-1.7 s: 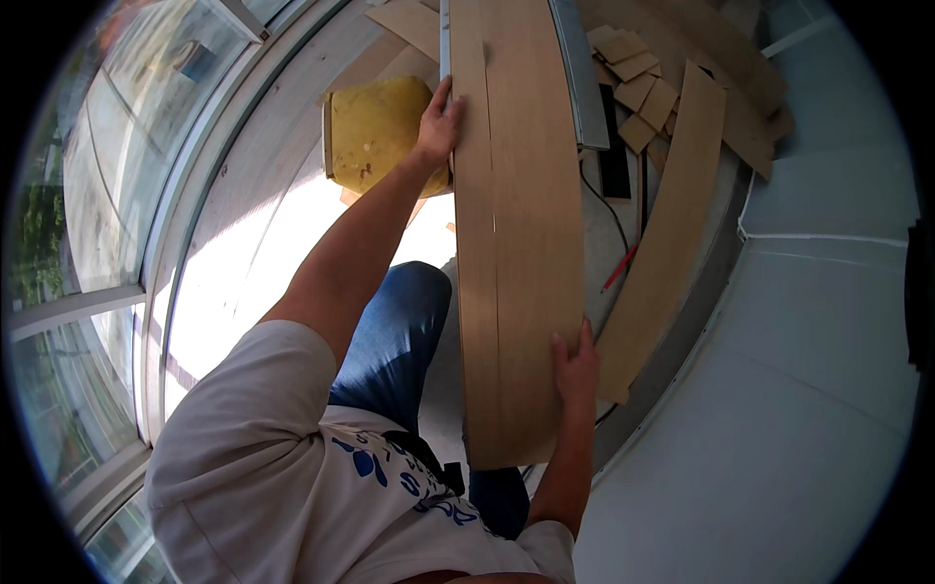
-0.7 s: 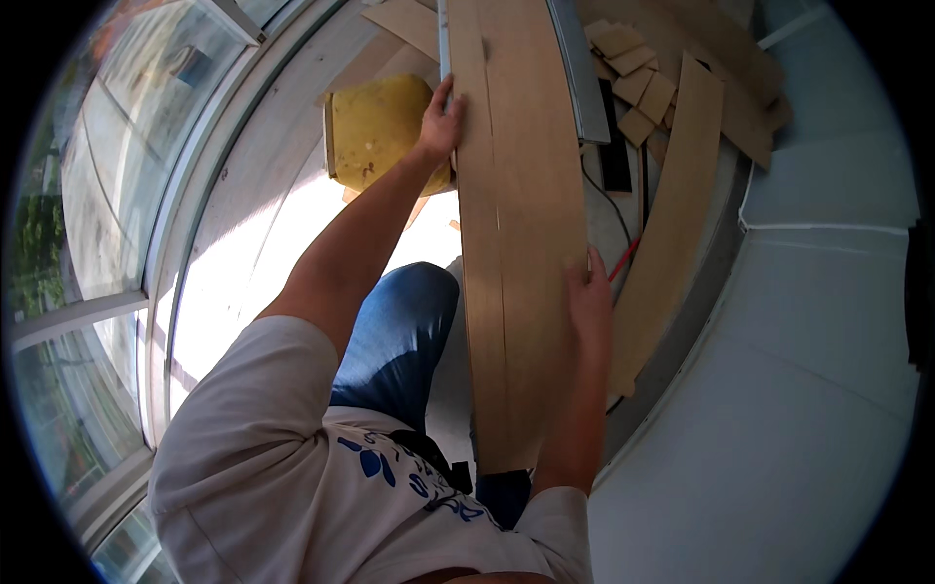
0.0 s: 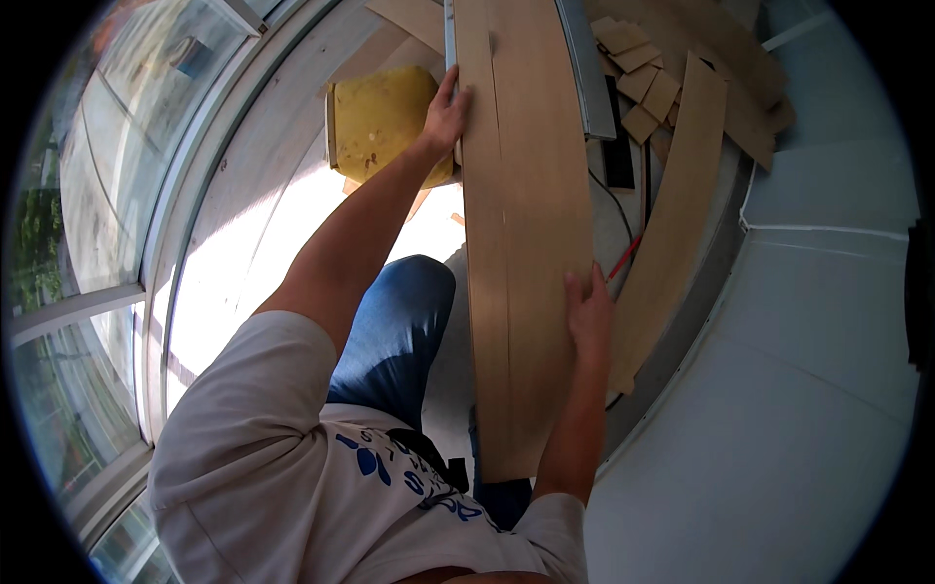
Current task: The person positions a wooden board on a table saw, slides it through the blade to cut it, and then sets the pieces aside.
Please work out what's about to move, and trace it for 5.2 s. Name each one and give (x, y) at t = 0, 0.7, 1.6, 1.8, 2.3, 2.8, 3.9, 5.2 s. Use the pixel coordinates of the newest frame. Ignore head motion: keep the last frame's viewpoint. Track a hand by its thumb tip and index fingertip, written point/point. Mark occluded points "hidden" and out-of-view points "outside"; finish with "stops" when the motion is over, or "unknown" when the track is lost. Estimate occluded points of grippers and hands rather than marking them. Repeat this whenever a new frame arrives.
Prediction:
wide wooden board: (546, 219) (548, 232) (546, 238) (545, 244) (545, 249) (545, 252) (546, 261) (547, 266)
narrow wooden strip: (484, 219) (485, 230) (483, 241) (482, 247) (482, 252) (482, 253) (484, 260) (484, 267)
right hand: (571, 274)/(593, 261) (571, 289)/(596, 274) (568, 301)/(591, 285) (567, 311)/(591, 294) (565, 324)/(589, 304) (565, 337)/(588, 317) (563, 378)/(586, 355) (561, 406)/(586, 385)

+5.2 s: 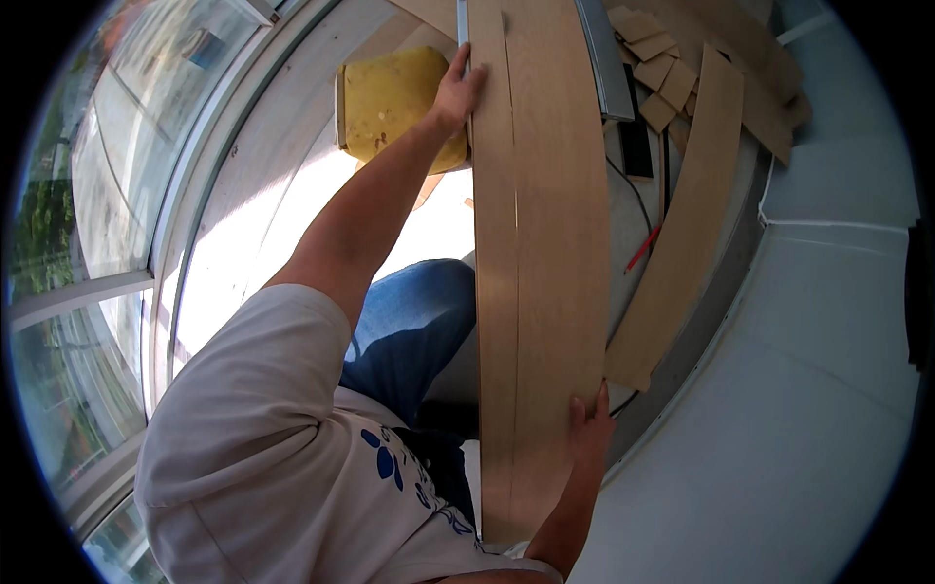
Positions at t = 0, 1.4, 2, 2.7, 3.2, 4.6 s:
wide wooden board: (562, 251) (563, 256) (562, 260) (564, 266) (562, 278) (687, 237)
narrow wooden strip: (497, 251) (497, 255) (498, 255) (497, 256) (495, 261) (461, 202)
right hand: (575, 401)/(601, 379) (572, 431)/(597, 407) (573, 439)/(596, 415) (573, 442)/(598, 418) (571, 459)/(591, 437) (476, 375)/(483, 366)

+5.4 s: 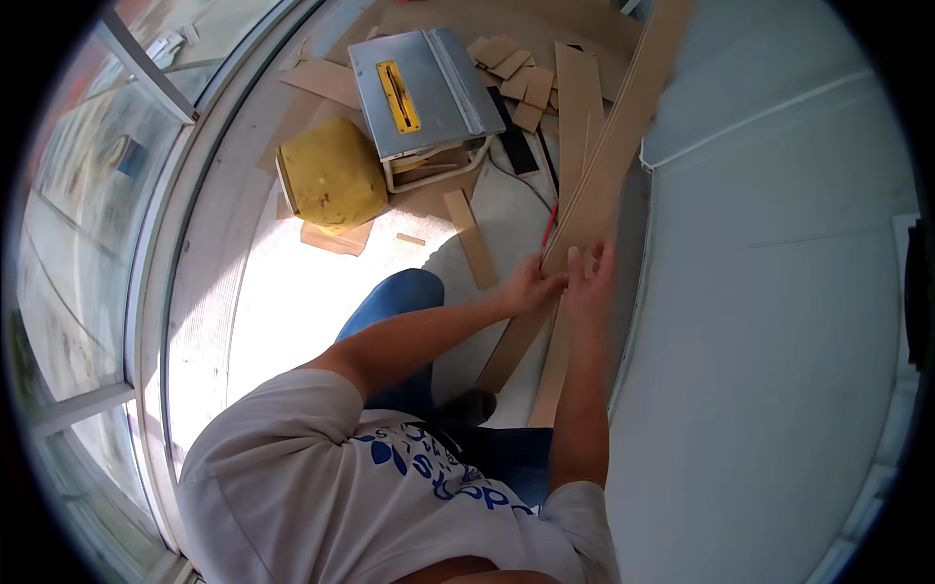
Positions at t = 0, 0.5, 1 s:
narrow wooden strip: (592, 204) (581, 145) (502, 34)
left hand: (567, 279)/(563, 256) (462, 124)/(469, 124) (397, 8)/(390, 17)
right hand: (572, 254)/(593, 245) (554, 269)/(554, 275) (571, 263)/(579, 262)

